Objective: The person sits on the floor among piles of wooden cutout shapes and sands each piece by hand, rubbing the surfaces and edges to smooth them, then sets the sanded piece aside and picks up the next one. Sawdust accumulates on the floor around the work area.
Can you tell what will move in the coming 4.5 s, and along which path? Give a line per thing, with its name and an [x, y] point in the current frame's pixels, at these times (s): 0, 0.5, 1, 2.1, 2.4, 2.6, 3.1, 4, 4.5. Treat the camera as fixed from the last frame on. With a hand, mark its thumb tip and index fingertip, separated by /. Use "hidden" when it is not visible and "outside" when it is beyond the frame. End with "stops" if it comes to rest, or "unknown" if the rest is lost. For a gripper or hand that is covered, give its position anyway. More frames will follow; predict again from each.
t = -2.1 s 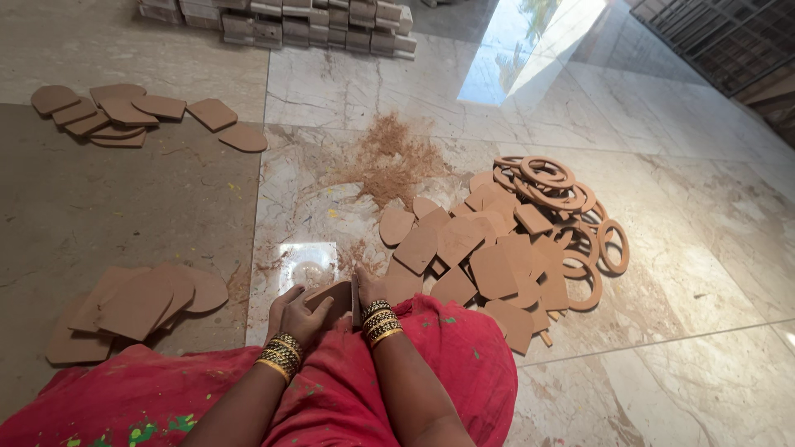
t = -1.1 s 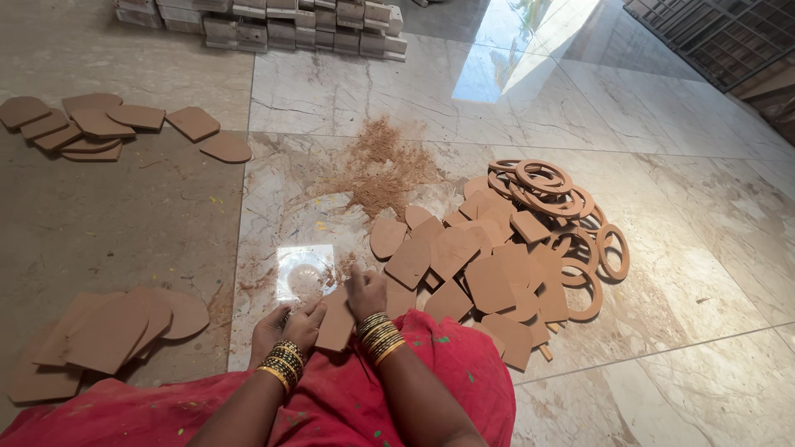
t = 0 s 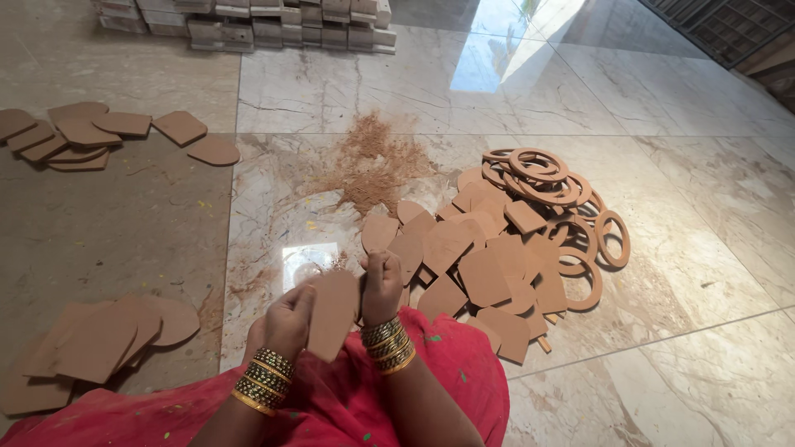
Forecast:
arch-shaped wooden cutout: [332, 313] [325, 298] [329, 297] [319, 299] [329, 308] [326, 308] [329, 315] [337, 319] [354, 328]
small sandpaper piece: [365, 283] [353, 288] [354, 292] [344, 299] [359, 293] [350, 295] [353, 289] [370, 293] [381, 286]
left hand: [309, 287]/[317, 279] [306, 280]/[307, 272] [307, 280]/[317, 277] [303, 284]/[306, 275] [305, 288]/[312, 287] [304, 292]/[306, 285] [306, 301]/[306, 300] [332, 316]/[333, 299] [358, 338]/[365, 312]
right hand: [366, 258]/[366, 264] [353, 272]/[355, 278] [358, 276]/[358, 284] [344, 283]/[351, 288] [361, 271]/[362, 284] [353, 276]/[352, 290] [355, 269]/[355, 283] [378, 263]/[369, 279] [402, 259]/[383, 265]

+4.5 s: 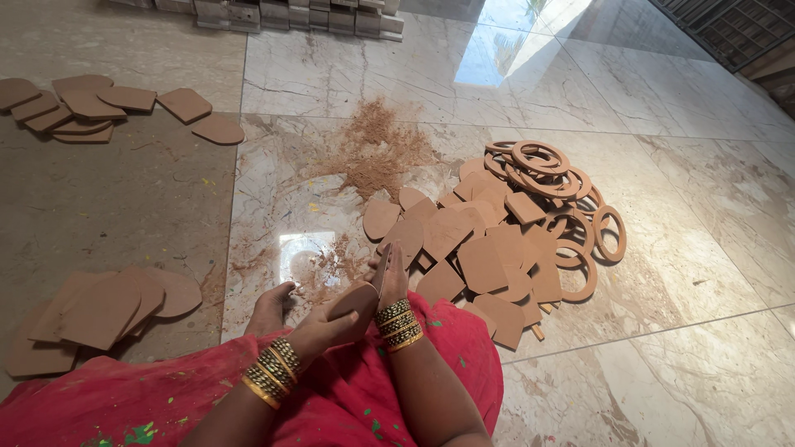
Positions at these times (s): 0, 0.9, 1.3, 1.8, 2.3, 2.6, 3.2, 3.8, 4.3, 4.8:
arch-shaped wooden cutout: [354, 308] [356, 309] [333, 310] [332, 307] [337, 305] [340, 303] [349, 304] [337, 302] [344, 304] [350, 307]
small sandpaper piece: [381, 269] [371, 257] [338, 274] [345, 269] [328, 281] [351, 268] [365, 264] [353, 273] [363, 266] [371, 260]
left hand: [358, 317]/[365, 294] [352, 339]/[353, 281] [351, 319]/[347, 291] [346, 326]/[342, 278] [346, 317]/[340, 286] [346, 330]/[341, 288] [349, 330]/[343, 277] [353, 322]/[343, 275] [353, 325]/[341, 275] [356, 327]/[348, 276]
right hand: [403, 244]/[384, 249] [358, 249]/[364, 234] [318, 277]/[335, 247] [326, 269]/[337, 249] [306, 284]/[325, 266] [336, 264]/[339, 262] [348, 258]/[350, 251] [345, 267]/[347, 263] [352, 258]/[351, 261] [359, 248]/[357, 256]

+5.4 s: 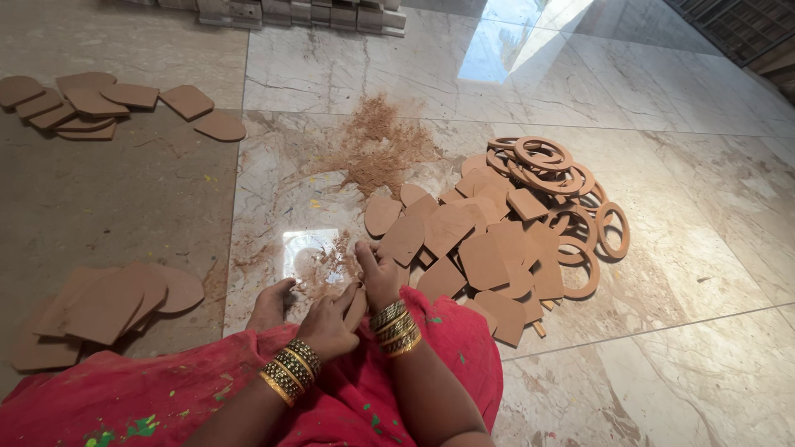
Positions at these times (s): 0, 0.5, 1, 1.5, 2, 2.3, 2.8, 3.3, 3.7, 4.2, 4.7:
arch-shaped wooden cutout: [354, 307] [352, 303] [351, 303] [336, 299] [335, 301] [351, 306] [349, 305] [351, 306] [357, 311] stops
small sandpaper piece: [375, 255] [377, 257] [370, 263] [352, 271] [352, 271] [371, 260] [364, 265] [369, 263] [374, 257] stops
right hand: [361, 243]/[358, 246] [362, 249]/[359, 250] [359, 256]/[359, 256] [348, 264]/[354, 258] [343, 264]/[350, 263] [353, 256]/[354, 254] [349, 260]/[351, 258] [353, 258]/[352, 261] [365, 247]/[364, 252] stops

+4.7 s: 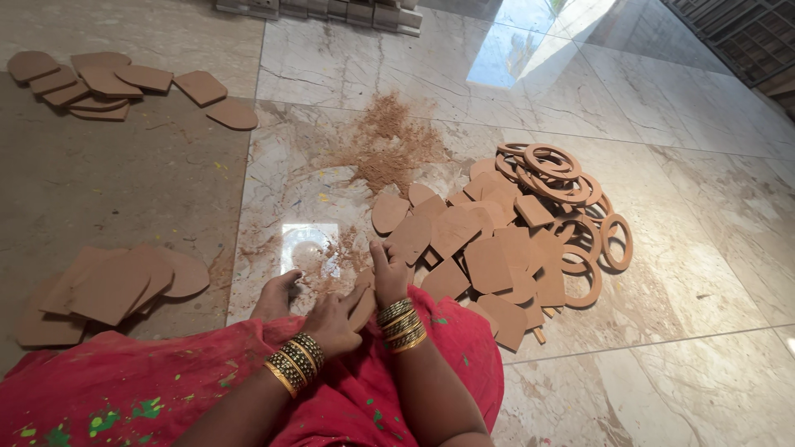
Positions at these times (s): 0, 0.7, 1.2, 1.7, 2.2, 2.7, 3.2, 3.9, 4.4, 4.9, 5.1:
arch-shaped wooden cutout: [361, 307] [351, 299] [359, 305] [359, 306] [363, 310] [362, 311] [362, 311] [353, 310] [355, 302] [356, 295] [334, 293]
small sandpaper piece: [385, 253] [373, 258] [383, 254] [383, 254] [387, 253] [388, 255] [389, 254] [368, 264] [353, 270] [376, 281] [377, 281]
left hand: [355, 335]/[357, 285] [358, 318]/[354, 268] [353, 332]/[359, 281] [355, 332]/[359, 285] [352, 335]/[362, 285] [353, 333]/[360, 289] [357, 336]/[365, 288] [352, 334]/[351, 305] [360, 326]/[358, 301] [360, 310]/[357, 289] [325, 282]/[330, 281]
right hand: [376, 242]/[372, 249] [366, 249]/[363, 252] [371, 242]/[366, 247] [370, 240]/[366, 244] [373, 241]/[369, 248] [375, 242]/[370, 246] [377, 241]/[373, 244] [355, 263]/[359, 262] [346, 268]/[353, 266] [379, 242]/[373, 251] [387, 254]/[377, 261]

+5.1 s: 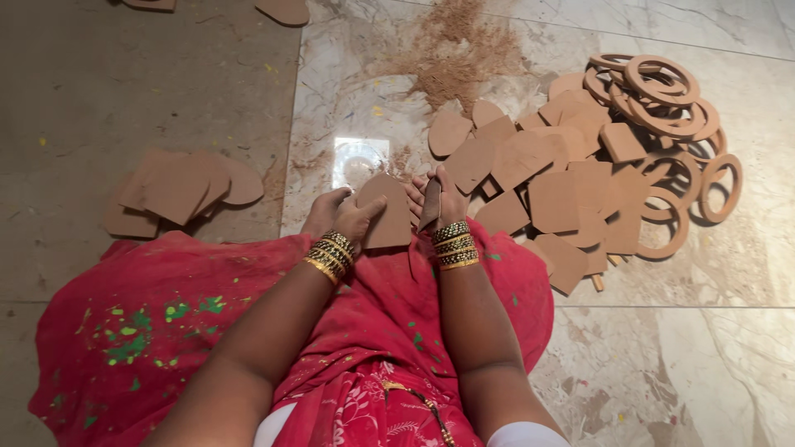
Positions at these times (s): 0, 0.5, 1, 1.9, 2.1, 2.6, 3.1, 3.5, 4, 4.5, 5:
arch-shaped wooden cutout: [385, 212] [388, 223] [397, 227] [393, 226] [388, 221] [382, 222] [385, 224] [387, 226] [376, 229] hidden hidden
small sandpaper piece: [430, 204] [419, 188] [429, 185] [431, 175] [427, 180] [405, 186] [406, 184] [406, 182] hidden hidden hidden
left hand: [377, 200]/[382, 200] [393, 207]/[398, 201] [400, 207]/[406, 204] [401, 207]/[408, 207] [397, 207]/[405, 194] [398, 202]/[406, 197] [398, 205]/[399, 211] [394, 198]/[405, 199] [384, 198]/[393, 199] [346, 192]/[370, 202] [352, 197]/[378, 204]
right hand: [443, 176]/[432, 183] [417, 175]/[413, 180] [424, 169]/[418, 173] [422, 161]/[417, 164] [420, 171]/[411, 171] [397, 181]/[394, 176] [379, 193]/[378, 188] [398, 173]/[394, 168] [381, 189]/[382, 185] [381, 198]/[379, 193] [372, 209]/[370, 205]

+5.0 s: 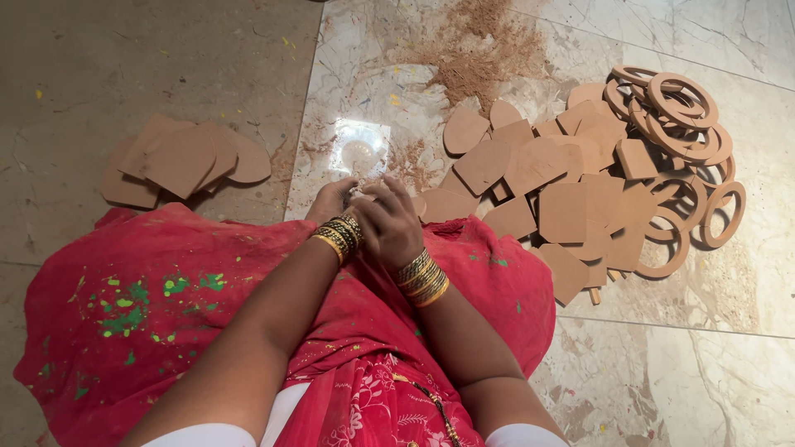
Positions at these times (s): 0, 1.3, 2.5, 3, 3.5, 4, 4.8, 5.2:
arch-shaped wooden cutout: hidden [384, 215] [359, 193] [141, 169] [156, 172] stops
red paint-stained cloth: [338, 288] [338, 288] [338, 288] [338, 288] [256, 353] [258, 371] outside outside
left hand: [358, 184]/[383, 194] [356, 181]/[383, 198] [365, 157]/[372, 166] [245, 152]/[203, 146] [348, 258]/[346, 226] [296, 183]/[284, 161] outside outside
right hand: [383, 202]/[381, 197] [432, 163]/[425, 159] [443, 151]/[444, 143] [465, 162]/[461, 161] [646, 242]/[617, 226] [593, 251]/[601, 227] [657, 144]/[649, 141] [723, 240]/[715, 233]

